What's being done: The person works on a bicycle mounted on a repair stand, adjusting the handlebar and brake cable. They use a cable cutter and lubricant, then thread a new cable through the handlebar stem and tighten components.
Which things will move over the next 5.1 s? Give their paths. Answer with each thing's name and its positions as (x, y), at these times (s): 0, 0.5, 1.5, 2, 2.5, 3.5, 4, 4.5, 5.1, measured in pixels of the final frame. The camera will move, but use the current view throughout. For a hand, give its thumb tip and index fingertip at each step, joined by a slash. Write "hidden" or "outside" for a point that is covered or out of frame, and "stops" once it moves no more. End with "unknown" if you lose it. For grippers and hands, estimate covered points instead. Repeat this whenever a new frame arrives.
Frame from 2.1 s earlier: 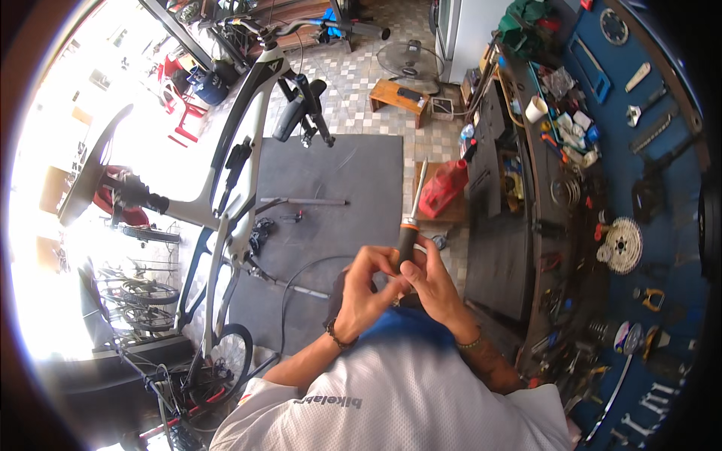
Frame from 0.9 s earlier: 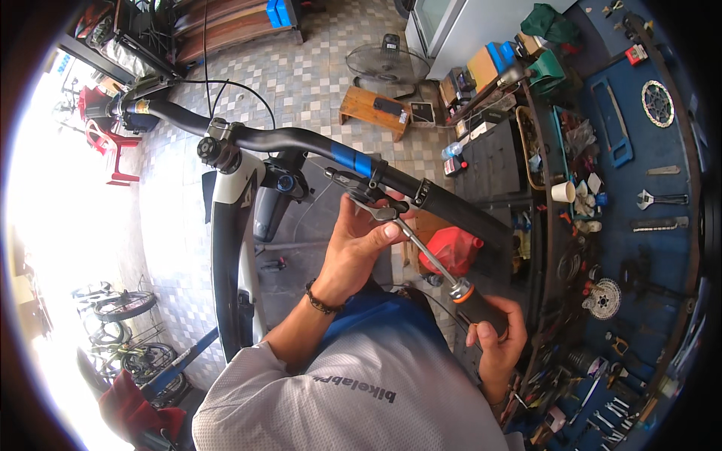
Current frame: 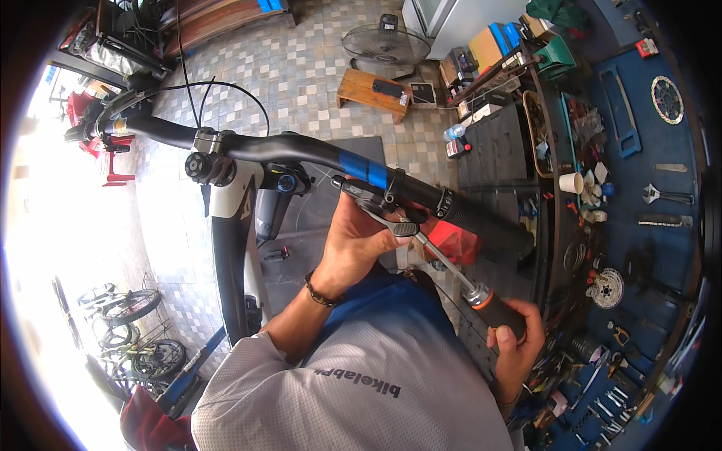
screwdriver with black and orange handle: (477, 295) (481, 297) (476, 279) (481, 276) (476, 295) (559, 307) (556, 306) stops
black bicycle handlebar with blue band and shifter: (288, 147) (290, 146) (295, 139) (298, 141) (283, 130) stops
left hand: (408, 238)/(386, 174) (409, 237)/(386, 174) (357, 183)/(396, 174) (357, 189)/(394, 180) (393, 240)/(389, 234) (525, 272)/(528, 267) (305, 208)/(320, 192) (252, 129)/(272, 127) (313, 157)/(328, 151)
right hand: (504, 325)/(506, 304) (500, 332)/(510, 308) (488, 312)/(504, 279) (494, 290)/(506, 273) (463, 314)/(477, 302) (550, 302)/(549, 307) (565, 295)/(572, 295) (515, 287)/(523, 278) (402, 233)/(416, 213)

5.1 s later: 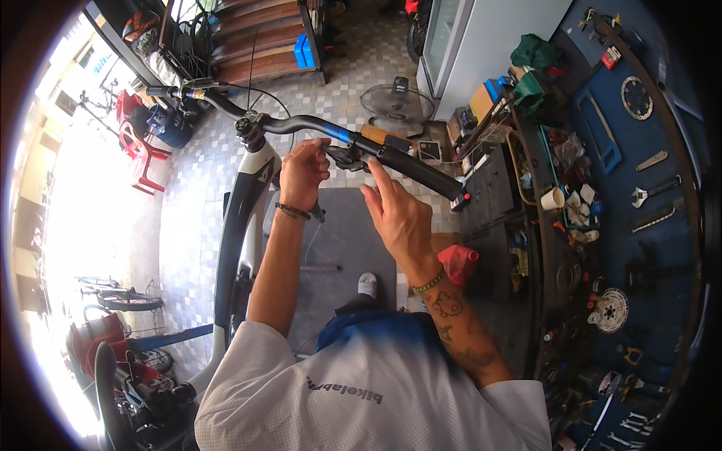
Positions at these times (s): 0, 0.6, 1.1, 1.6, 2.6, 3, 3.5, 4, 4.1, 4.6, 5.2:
thin silver inner cable: hidden (425, 246) (505, 340) hidden hidden hidden hidden hidden hidden hidden hidden
left hand: (316, 142)/(327, 142) (366, 201)/(383, 192) (489, 368)/(490, 370) (448, 374)/(456, 365) (308, 154)/(313, 163) (322, 152)/(333, 151) (322, 156)/(334, 148) (322, 153)/(329, 158) (322, 152)/(330, 159) (417, 302)/(428, 292) (317, 162)/(339, 165)
right hand: (369, 191)/(377, 171) (468, 318)/(469, 321) (511, 374)/(505, 373) (483, 394)/(482, 395) (453, 394)/(456, 396) (439, 382)/(439, 384) (437, 388)/(439, 389) (438, 382)/(438, 384) (437, 382)/(437, 384) (428, 355)/(429, 357) (443, 370)/(442, 375)

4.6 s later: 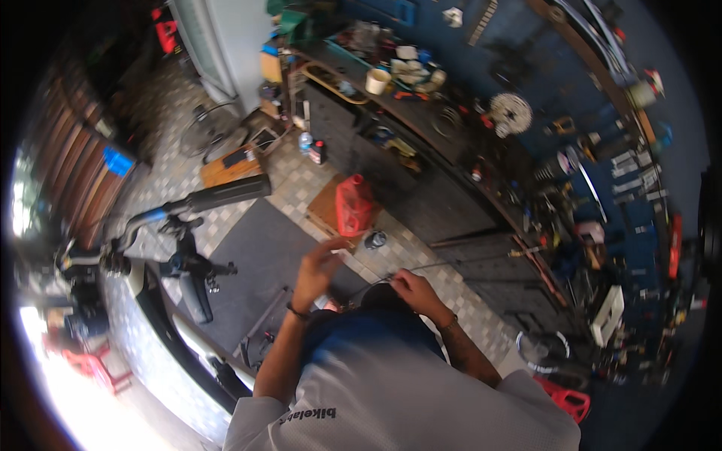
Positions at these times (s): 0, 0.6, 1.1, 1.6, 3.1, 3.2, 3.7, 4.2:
thin silver inner cable: hidden hidden hidden hidden (527, 188) (534, 179) (542, 150) (550, 160)
left hand: (337, 256)/(338, 240) (165, 235)/(180, 221) (168, 235)/(179, 225) (165, 239)/(177, 225) (370, 178)/(369, 184) (352, 133)/(348, 138) (359, 50)/(355, 46) (472, 166)/(466, 169)
right hand: (397, 282)/(400, 283) (421, 280)/(426, 284) (414, 273)/(419, 276) (406, 279)/(411, 280) (584, 196)/(583, 194) (595, 210)/(594, 208) (617, 247)/(618, 246) (597, 200)/(598, 203)

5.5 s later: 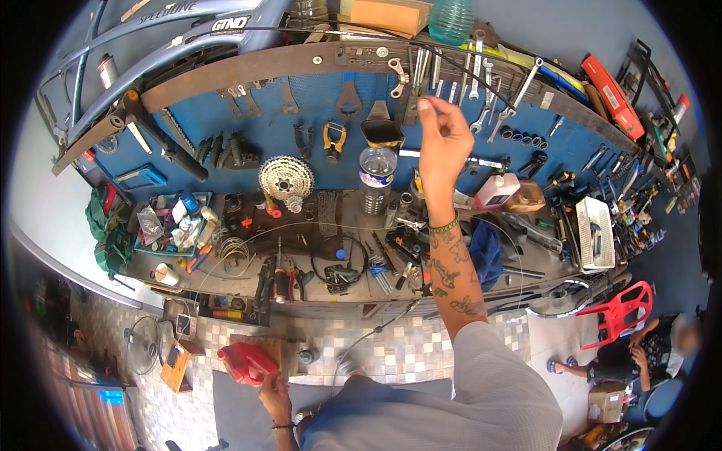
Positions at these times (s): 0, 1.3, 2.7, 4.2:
thin silver inner cable: (338, 224) (250, 367) (163, 404) (331, 228)
left hand: (278, 378)/(280, 375) (206, 446)/(208, 439) outside (220, 406)/(224, 402)
right hand: (430, 104)/(433, 102) (217, 438)/(222, 436) outside (455, 77)/(463, 73)

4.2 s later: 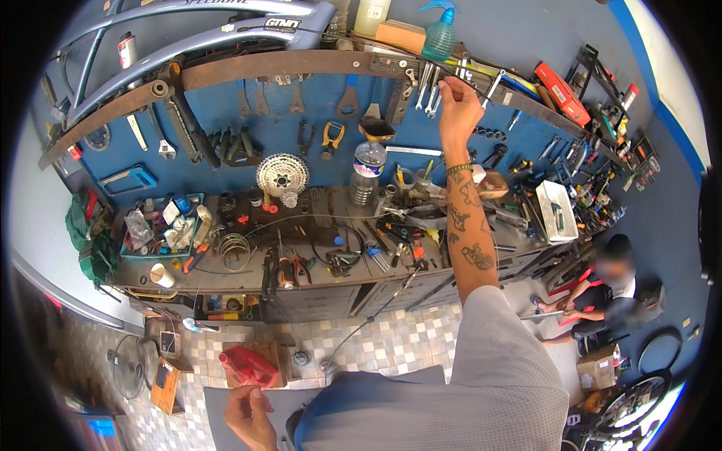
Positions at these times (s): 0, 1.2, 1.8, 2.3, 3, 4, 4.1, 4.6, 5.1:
thin silver inner cable: (329, 216) (276, 222) (257, 231) (278, 231) stops
left hand: (253, 391)/(255, 388) (245, 404)/(246, 403) (240, 423)/(239, 421) (239, 421)/(232, 414) outside unknown
right hand: (443, 84)/(448, 81) (303, 205)/(309, 204) (324, 268)/(319, 258) (304, 262)/(306, 255) outside unknown

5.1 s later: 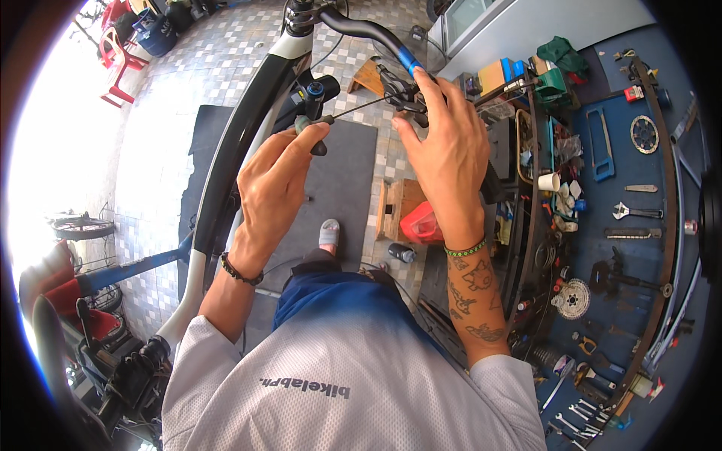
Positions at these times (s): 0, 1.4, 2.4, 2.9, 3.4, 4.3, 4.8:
green T-handle hex key: (314, 131) (494, 175) (496, 213) (501, 241) (553, 304) (604, 308) (602, 301)
left hand: (306, 151)/(323, 124) (385, 74)/(386, 97) (380, 77)/(390, 98) (387, 85)/(384, 93) (326, 61)/(338, 56) (365, 221)/(374, 217) (373, 238)/(379, 234)
right hand: (402, 121)/(422, 72) (483, 194)/(489, 182) (475, 225)/(476, 210) (483, 250)/(481, 241) (543, 305)/(544, 302) (603, 302)/(603, 309) (600, 299)/(606, 300)

